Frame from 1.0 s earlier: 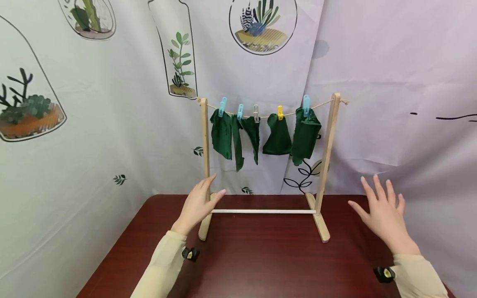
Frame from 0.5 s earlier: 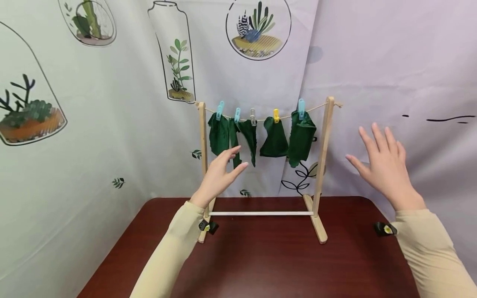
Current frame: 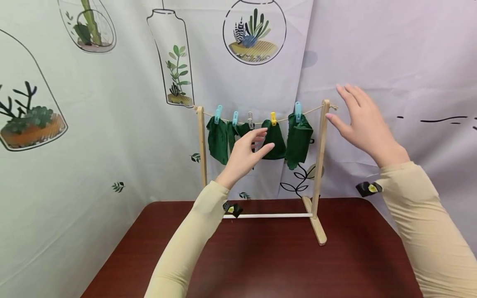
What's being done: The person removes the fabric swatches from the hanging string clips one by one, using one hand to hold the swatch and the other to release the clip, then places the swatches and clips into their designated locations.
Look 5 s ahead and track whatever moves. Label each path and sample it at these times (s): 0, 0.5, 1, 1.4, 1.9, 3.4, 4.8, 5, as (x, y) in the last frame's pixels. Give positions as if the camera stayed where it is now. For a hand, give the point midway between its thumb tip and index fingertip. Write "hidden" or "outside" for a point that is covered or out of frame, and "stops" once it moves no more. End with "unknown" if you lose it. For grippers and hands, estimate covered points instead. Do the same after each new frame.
green fabric swatch: (298, 141) (298, 141) (298, 141) (301, 142) (302, 142) (299, 145) (257, 137) (238, 137)
light blue clothespin: (298, 112) (298, 112) (298, 112) (298, 114) (299, 114) (305, 89) (345, 113) (355, 117)
left hand: (268, 137) (285, 128) (294, 125) (295, 127) (295, 126) (292, 133) (251, 121) (231, 119)
right hand: (333, 100) (309, 87) (295, 98) (294, 102) (294, 104) (302, 79) (343, 99) (353, 103)

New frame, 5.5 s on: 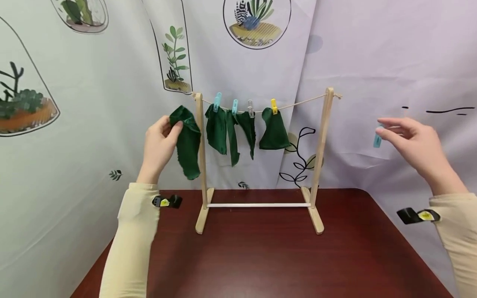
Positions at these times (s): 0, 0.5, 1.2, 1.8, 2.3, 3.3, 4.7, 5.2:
green fabric swatch: (188, 141) (175, 176) (175, 210) (184, 211) (187, 214) (194, 217) (188, 215) (188, 215)
light blue clothespin: (378, 137) (380, 172) (363, 208) (353, 214) (345, 217) (335, 226) (331, 225) (331, 225)
left hand: (176, 122) (154, 164) (159, 198) (173, 201) (176, 202) (185, 208) (192, 194) (200, 173)
right hand: (378, 124) (381, 167) (365, 202) (351, 208) (342, 210) (331, 220) (335, 204) (338, 182)

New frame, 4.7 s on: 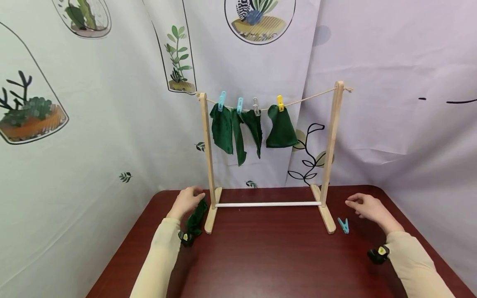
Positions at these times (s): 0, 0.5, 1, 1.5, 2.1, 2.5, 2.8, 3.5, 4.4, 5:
left hand: (200, 195) (207, 174) (224, 160) (245, 143) (259, 129) (268, 122) (272, 121) (273, 121) (276, 123) (277, 122)
right hand: (348, 203) (350, 180) (342, 158) (330, 126) (309, 106) (295, 100) (286, 98) (276, 99) (276, 97) (277, 95)

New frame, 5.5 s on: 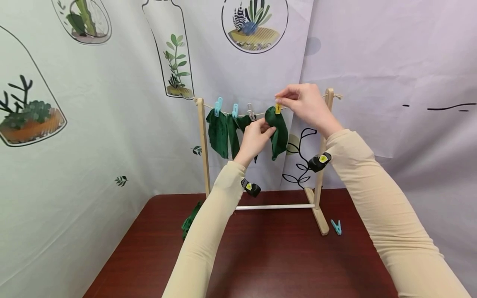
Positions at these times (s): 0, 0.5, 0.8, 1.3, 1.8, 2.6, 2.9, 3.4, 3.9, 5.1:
green fabric swatch: (278, 133) (277, 133) (276, 133) (273, 132) (260, 127) (196, 121) (177, 132) (161, 156) (161, 178) (172, 211)
yellow clothespin: (278, 105) (282, 98) (285, 96) (295, 97) (318, 101) (350, 118) (356, 130) (360, 149) (356, 167) (356, 213)
left hand: (273, 126) (273, 128) (271, 128) (270, 126) (256, 119) (187, 113) (168, 125) (151, 149) (150, 170) (163, 203)
right hand: (274, 97) (279, 89) (281, 87) (289, 86) (312, 89) (346, 108) (352, 120) (356, 141) (353, 160) (355, 209)

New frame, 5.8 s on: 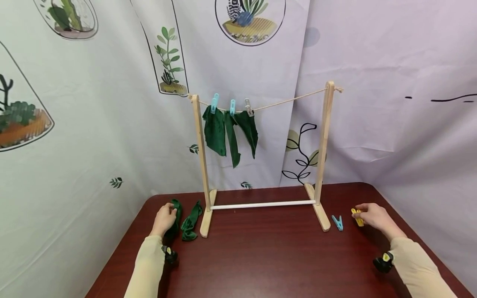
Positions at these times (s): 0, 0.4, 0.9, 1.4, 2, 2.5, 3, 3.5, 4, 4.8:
left hand: (169, 210) (168, 214) (169, 217) (169, 217) (164, 208) (170, 197) (184, 182) (198, 169) (213, 161) (224, 138)
right hand: (356, 214) (352, 219) (350, 220) (350, 219) (355, 212) (353, 203) (335, 191) (323, 181) (312, 166) (292, 118)

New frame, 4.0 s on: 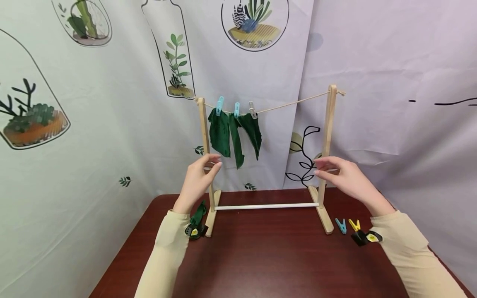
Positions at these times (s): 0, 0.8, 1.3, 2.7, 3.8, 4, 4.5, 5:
green fabric swatch: (253, 131) (253, 131) (253, 131) (255, 137) (256, 139) stops
clear gray clothespin: (253, 110) (253, 110) (253, 110) (253, 109) (253, 112) (253, 111) (256, 106) (262, 103)
left hand: (217, 161) (228, 139) (235, 133) (249, 121) stops
right hand: (314, 167) (294, 120) (277, 108) (248, 104) (245, 104) (246, 104) (249, 98) (256, 95)

